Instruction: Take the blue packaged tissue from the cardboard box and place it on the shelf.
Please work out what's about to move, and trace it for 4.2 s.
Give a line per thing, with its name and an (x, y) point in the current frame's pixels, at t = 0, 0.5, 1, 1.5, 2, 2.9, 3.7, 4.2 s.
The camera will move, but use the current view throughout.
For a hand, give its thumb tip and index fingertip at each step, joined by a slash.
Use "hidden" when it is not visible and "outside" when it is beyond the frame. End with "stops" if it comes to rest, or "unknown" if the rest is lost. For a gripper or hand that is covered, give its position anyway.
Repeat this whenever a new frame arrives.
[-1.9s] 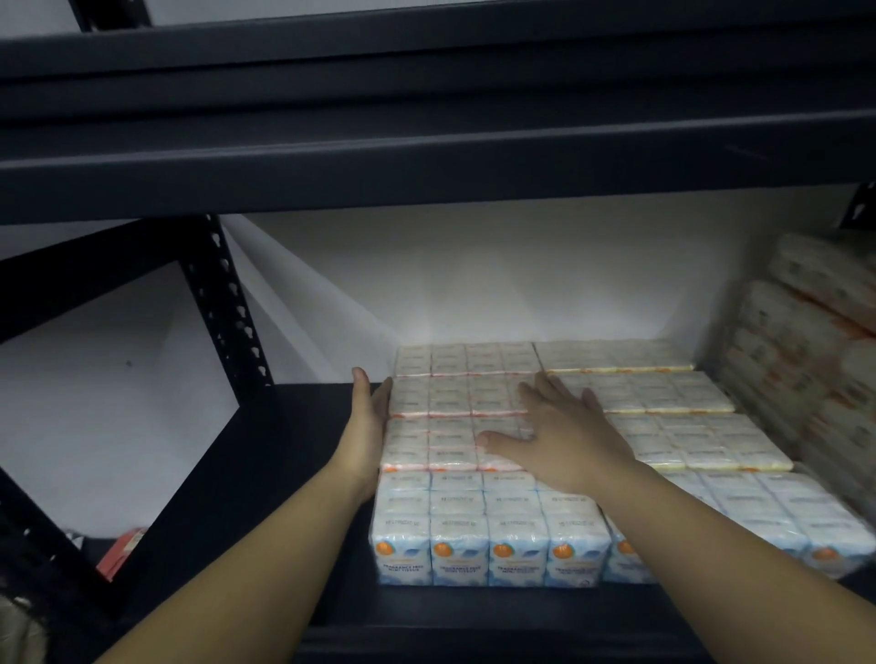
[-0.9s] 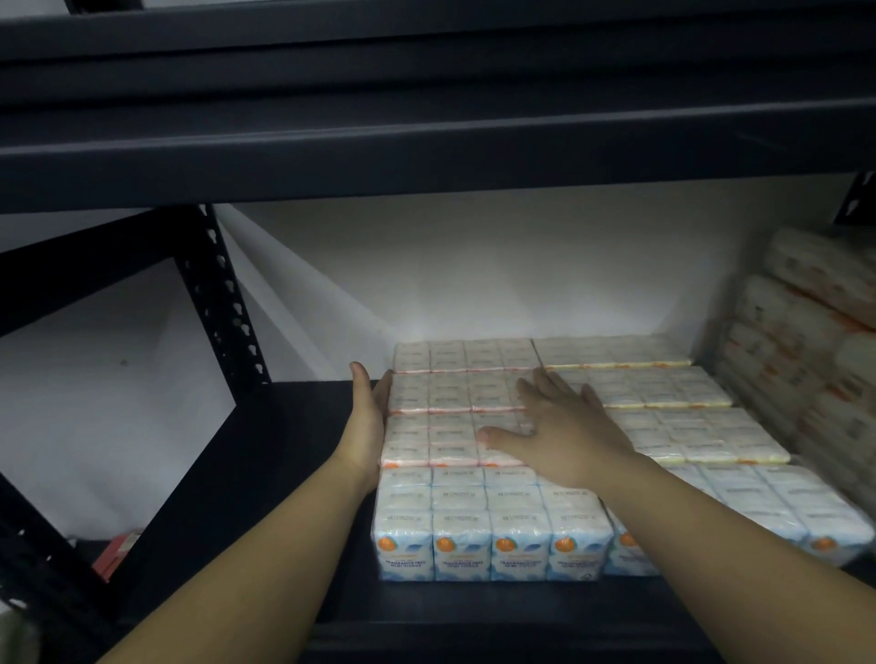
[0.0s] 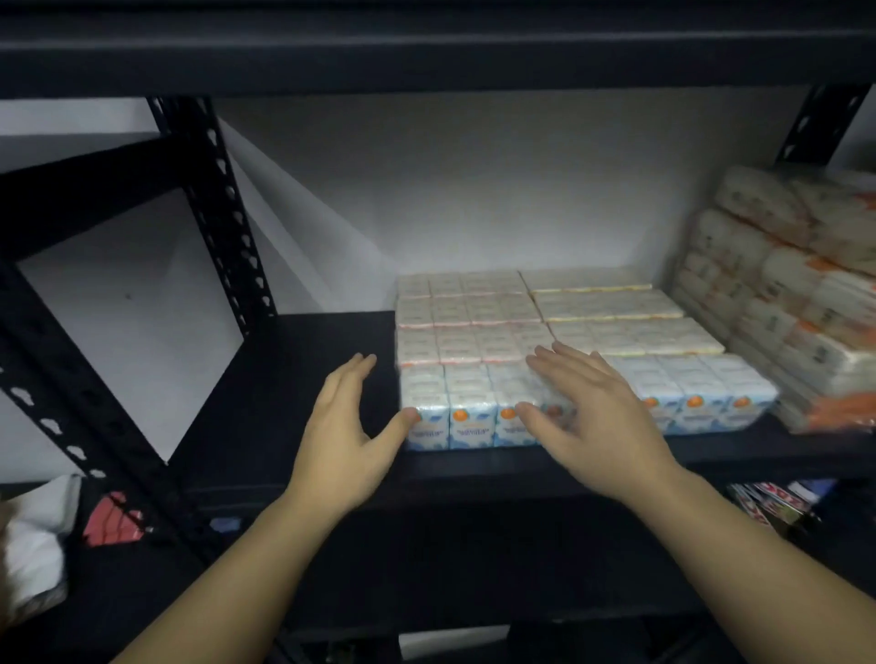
flat orange, white and blue tissue packet: hidden outside outside outside outside outside outside (396, 553)
left hand: (412, 407)/(370, 350) (461, 590)/(424, 509) outside outside outside outside outside (411, 644)/(371, 482)
right hand: (522, 406)/(529, 356) (556, 597)/(555, 529) outside outside outside outside outside (447, 527)/(451, 528)

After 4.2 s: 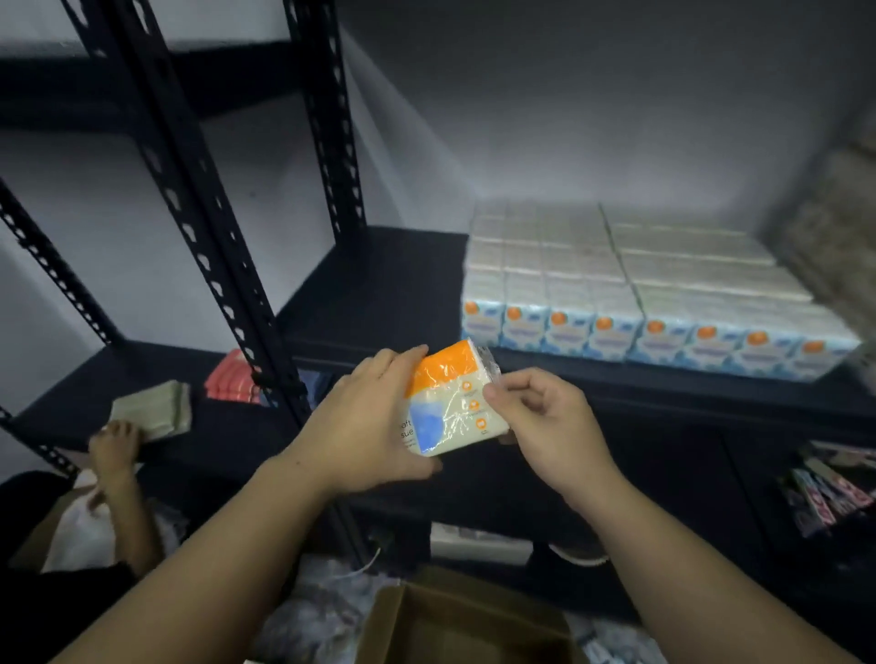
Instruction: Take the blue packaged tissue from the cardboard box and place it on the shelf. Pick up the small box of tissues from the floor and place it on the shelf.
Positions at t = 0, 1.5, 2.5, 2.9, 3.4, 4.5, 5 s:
flat orange, white and blue tissue packet: (441, 400) (387, 278) (400, 242) (405, 238) (399, 231) (413, 245) (413, 245)
left hand: (442, 466)/(429, 344) (426, 281)/(416, 248) (431, 252)/(417, 233) (435, 250)/(421, 228) (436, 243)/(420, 220) (659, 574)/(632, 507) outside/(646, 648)
right hand: (486, 389)/(489, 392) (464, 266)/(489, 242) (464, 265)/(489, 243) (464, 265)/(489, 243) (464, 265)/(487, 243) (734, 607)/(728, 551) outside

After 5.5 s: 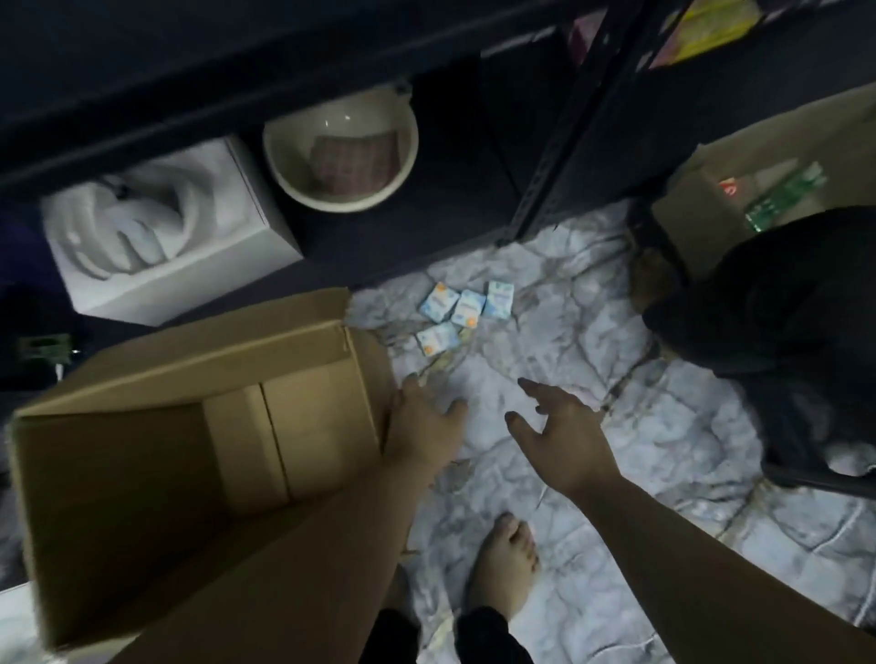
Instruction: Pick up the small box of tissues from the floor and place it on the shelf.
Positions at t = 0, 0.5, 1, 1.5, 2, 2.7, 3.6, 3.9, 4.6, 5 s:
left hand: (462, 396)/(422, 380) (446, 355)/(426, 327) (443, 349)/(436, 321) (453, 352)/(423, 337) (60, 416)/outside unknown
right hand: (508, 415)/(518, 378) (474, 350)/(481, 333) (464, 331)/(470, 297) (474, 340)/(493, 290) unknown

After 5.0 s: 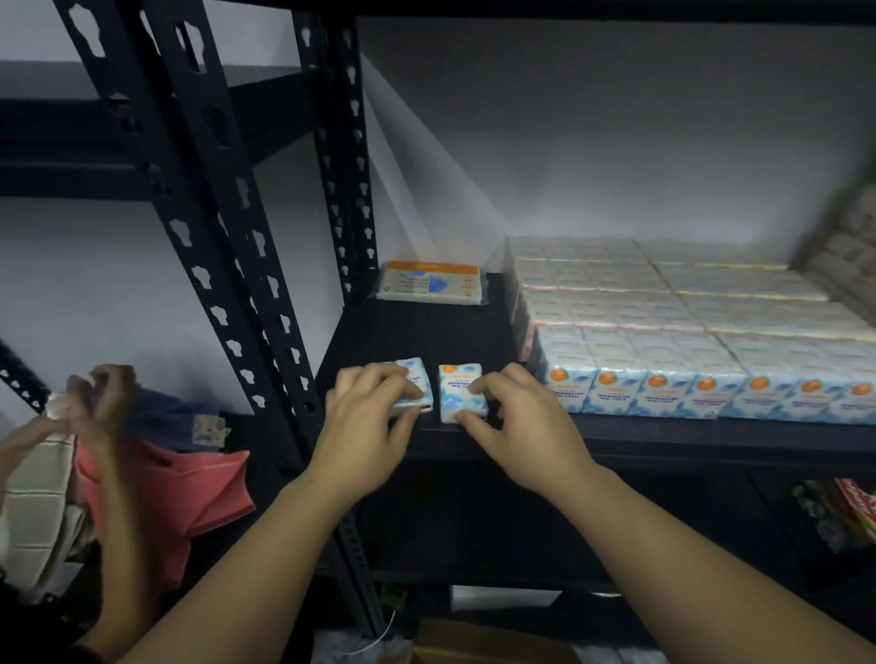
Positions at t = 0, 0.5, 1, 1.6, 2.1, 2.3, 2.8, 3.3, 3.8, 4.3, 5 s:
small blue and white tissue pack: (412, 385) (411, 381) (409, 377) (402, 367) (411, 323) (412, 318) (415, 314) (408, 318) stops
small blue and white tissue pack: (463, 392) (454, 383) (451, 381) (446, 369) (443, 324) stops
left hand: (414, 411)/(415, 397) (410, 406)/(413, 389) (426, 410)/(420, 380) (445, 388)/(438, 367) (444, 335)/(437, 319) (447, 328)/(441, 312) (462, 335)/(449, 304) (638, 472)/(610, 414) outside outside outside
right hand: (458, 410)/(471, 383) (456, 404)/(461, 380) (460, 386)/(478, 363) (532, 316)/(551, 294) (537, 317)/(548, 298) (538, 318)/(547, 299) (539, 312)/(549, 294) (680, 429)/(674, 377) outside outside outside

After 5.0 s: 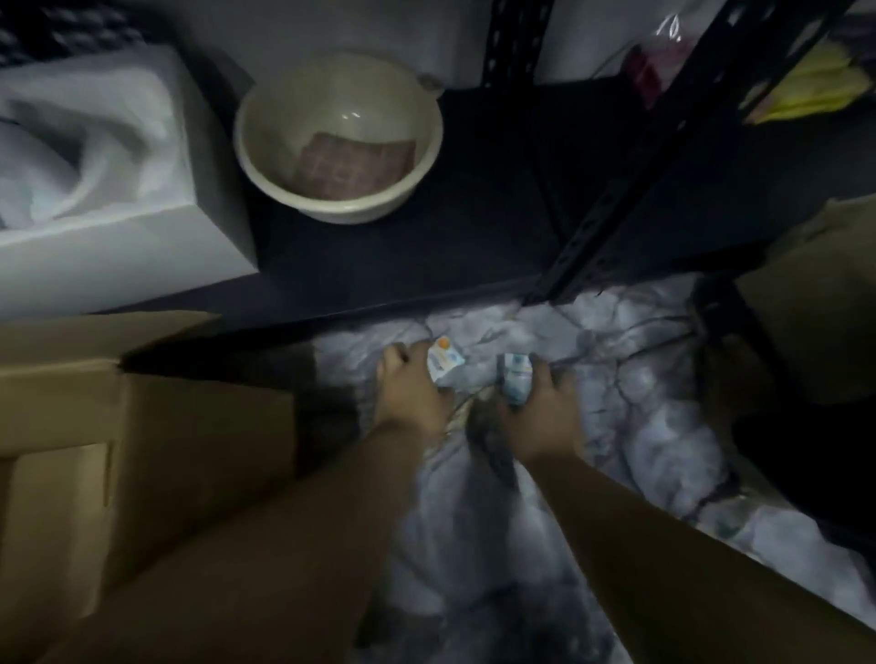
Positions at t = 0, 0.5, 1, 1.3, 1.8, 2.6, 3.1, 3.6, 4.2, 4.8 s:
small blue and white tissue pack: (516, 376) (538, 371) hidden hidden hidden hidden hidden hidden hidden hidden
right hand: (495, 393)/(529, 363) (508, 383)/(546, 343) (767, 495)/outside unknown

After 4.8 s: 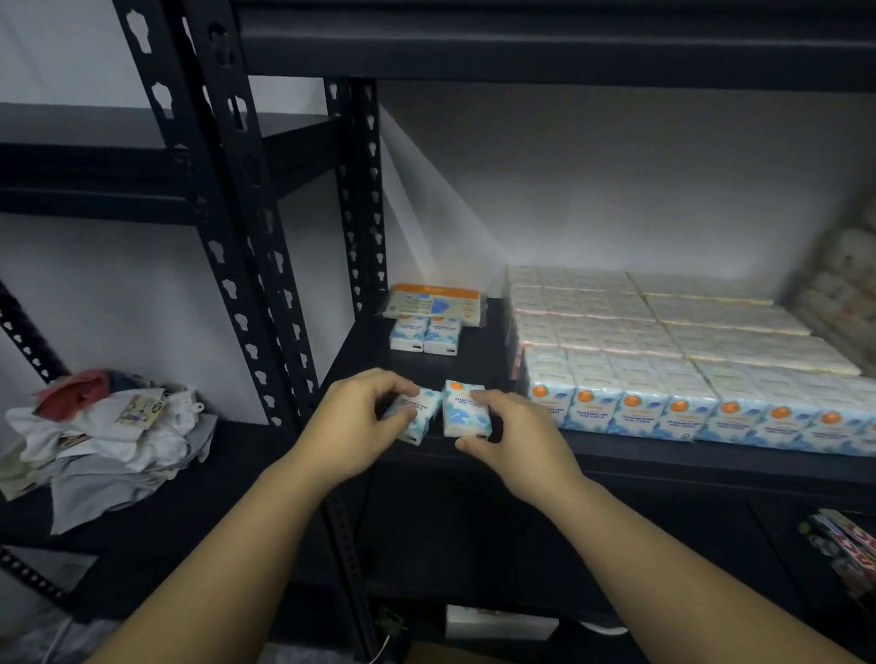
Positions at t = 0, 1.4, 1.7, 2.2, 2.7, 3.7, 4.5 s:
small blue and white tissue pack: (415, 413) (399, 370) (401, 356) (401, 352) (403, 357) stops
small blue and white tissue pack: (467, 409) (438, 375) (435, 365) stops
left hand: (413, 410)/(419, 391) (402, 392)/(402, 367) (400, 377)/(400, 355) (404, 351)/(393, 325) (410, 347)/(400, 329) (397, 365)/(393, 339) (409, 373)/(389, 337)
right hand: (457, 435)/(473, 384) (428, 387)/(445, 363) (430, 376)/(445, 352) (427, 351)/(460, 324) (445, 345)/(459, 330) (427, 376)/(449, 347) (431, 387)/(454, 345)

